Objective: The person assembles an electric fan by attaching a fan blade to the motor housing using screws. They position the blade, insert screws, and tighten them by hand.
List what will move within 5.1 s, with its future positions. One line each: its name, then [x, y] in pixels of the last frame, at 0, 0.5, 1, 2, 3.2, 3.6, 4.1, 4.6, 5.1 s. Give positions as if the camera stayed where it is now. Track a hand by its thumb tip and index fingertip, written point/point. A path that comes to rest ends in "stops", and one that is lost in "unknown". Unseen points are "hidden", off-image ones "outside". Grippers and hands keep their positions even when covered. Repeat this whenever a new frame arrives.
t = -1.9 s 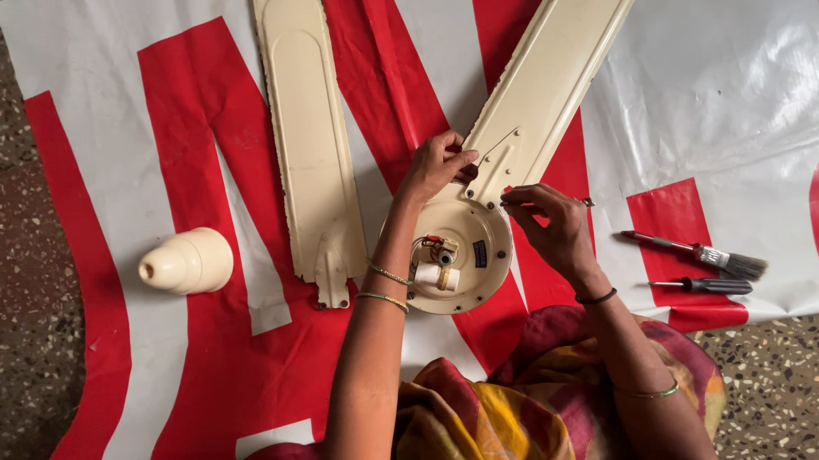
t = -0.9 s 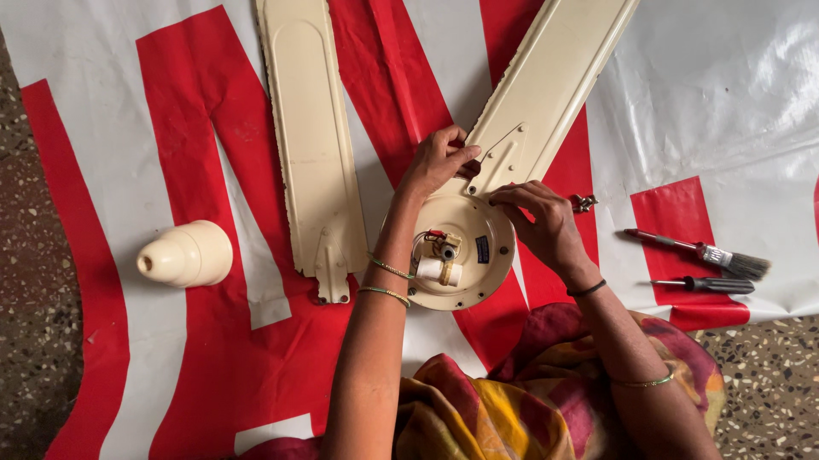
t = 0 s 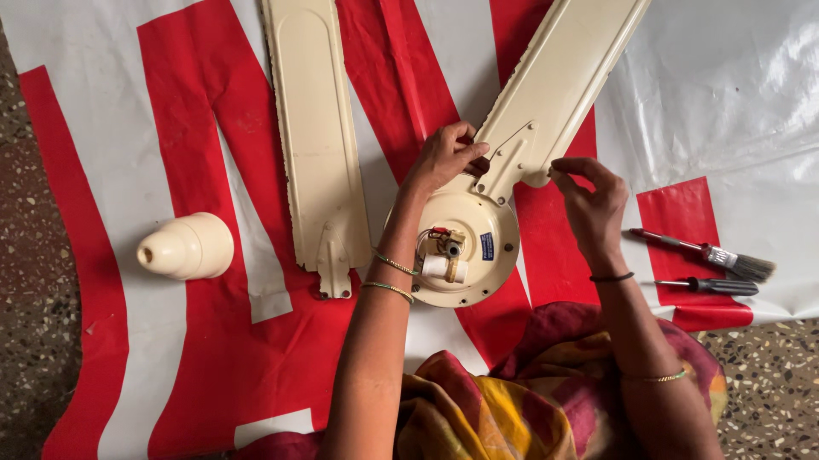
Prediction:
small metal screw: [549, 172] [542, 167] [519, 211] hidden hidden [511, 197] [501, 200] hidden hidden
right hand: [556, 175]/[553, 162] [552, 170]/[550, 160] [531, 217]/[521, 207] [564, 203]/[563, 182] [553, 194]/[548, 185] [522, 203]/[522, 191] [511, 208]/[507, 196] stops

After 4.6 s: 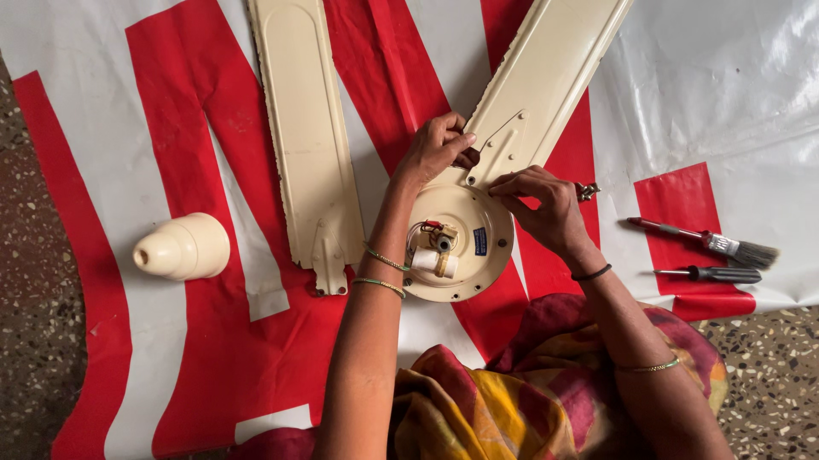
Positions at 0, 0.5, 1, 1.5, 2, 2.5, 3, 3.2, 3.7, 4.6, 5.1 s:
right hand: [500, 199]/[495, 188] [500, 200]/[495, 189] [498, 199]/[493, 190] [494, 203]/[496, 194] [491, 202]/[494, 192] [490, 205]/[496, 189] [488, 205]/[498, 192] [495, 202]/[493, 188] [502, 194]/[500, 182] [531, 172]/[524, 186] [538, 157]/[530, 175]

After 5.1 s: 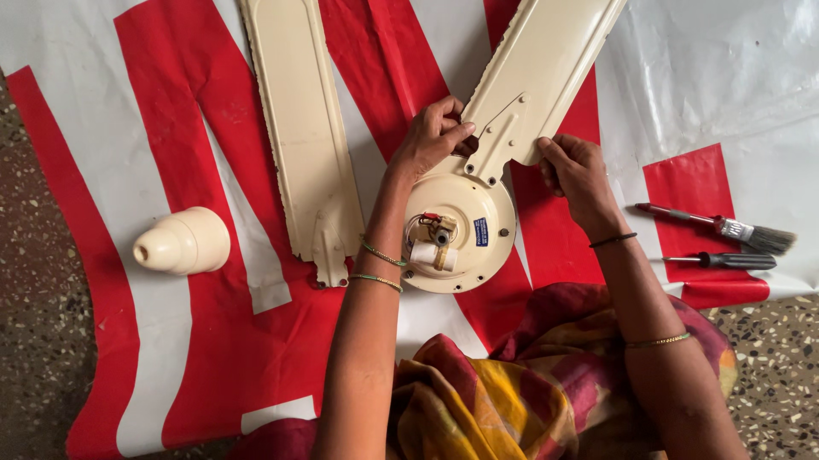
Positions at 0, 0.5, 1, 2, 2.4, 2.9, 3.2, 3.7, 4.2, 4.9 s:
small metal screw: hidden hidden [520, 175] [501, 177] [489, 182] hidden hidden hidden hidden hidden
right hand: [544, 140]/[535, 159] [570, 157]/[571, 155] [537, 174]/[532, 165] [509, 180]/[507, 168] [496, 190]/[495, 180] [492, 189]/[491, 180] [495, 189]/[492, 180] [494, 188]/[492, 173] [537, 162]/[536, 155] [540, 136]/[538, 141]

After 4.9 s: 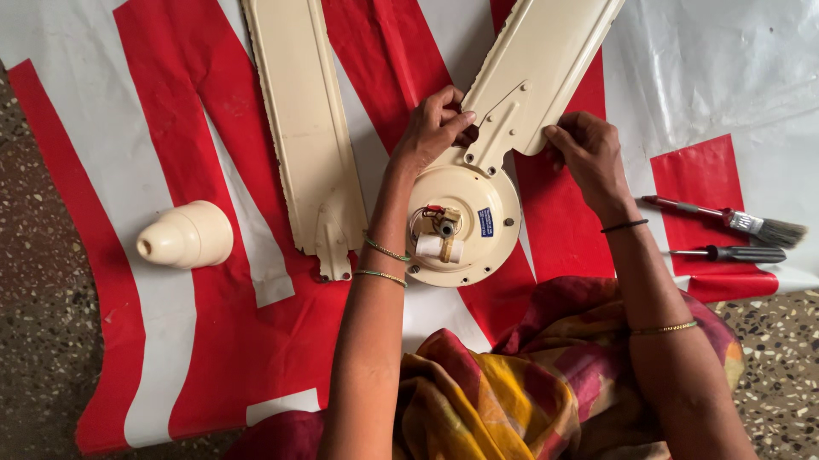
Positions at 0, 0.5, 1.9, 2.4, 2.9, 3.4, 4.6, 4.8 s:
right hand: [550, 128]/[548, 133] [552, 129]/[552, 135] [551, 142]/[554, 134] [564, 130]/[558, 131] [557, 132]/[549, 138] [559, 134]/[554, 137] [499, 182]/[495, 172] [498, 180]/[495, 172]

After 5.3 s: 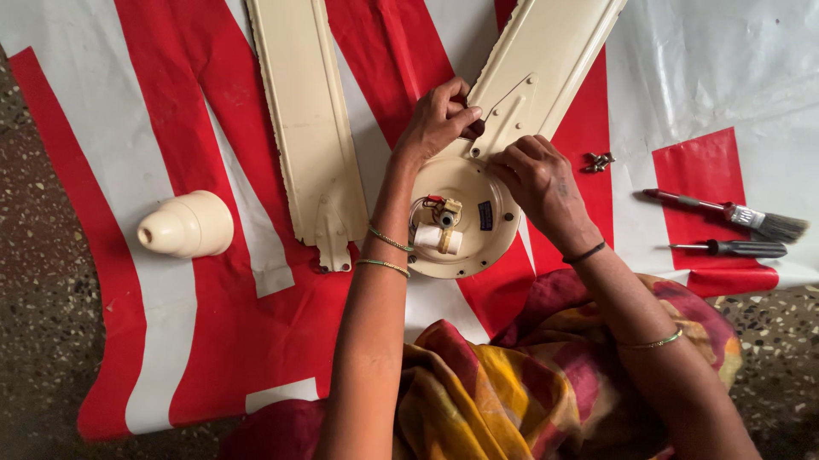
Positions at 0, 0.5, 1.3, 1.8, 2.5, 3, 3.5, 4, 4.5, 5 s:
right hand: [493, 170]/[496, 162] [492, 168]/[500, 160] [501, 175]/[500, 163] [499, 171]/[504, 160] [540, 155]/[547, 146] [564, 121]/[559, 125] [561, 124]/[558, 127] stops

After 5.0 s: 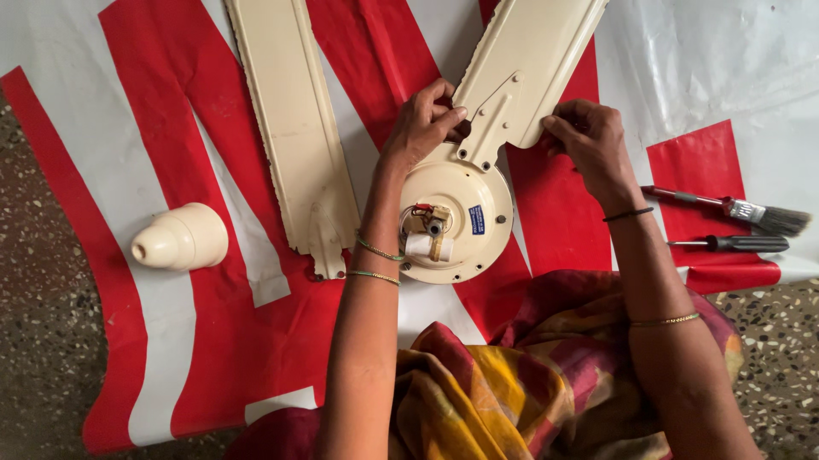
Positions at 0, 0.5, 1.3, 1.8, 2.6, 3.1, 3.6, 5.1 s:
right hand: [548, 118]/[547, 119] [549, 119]/[548, 120] [567, 116]/[567, 113] [502, 170]/[499, 160] [487, 174]/[484, 165] [486, 175]/[482, 165] [485, 172]/[496, 164] [492, 181]/[493, 170]

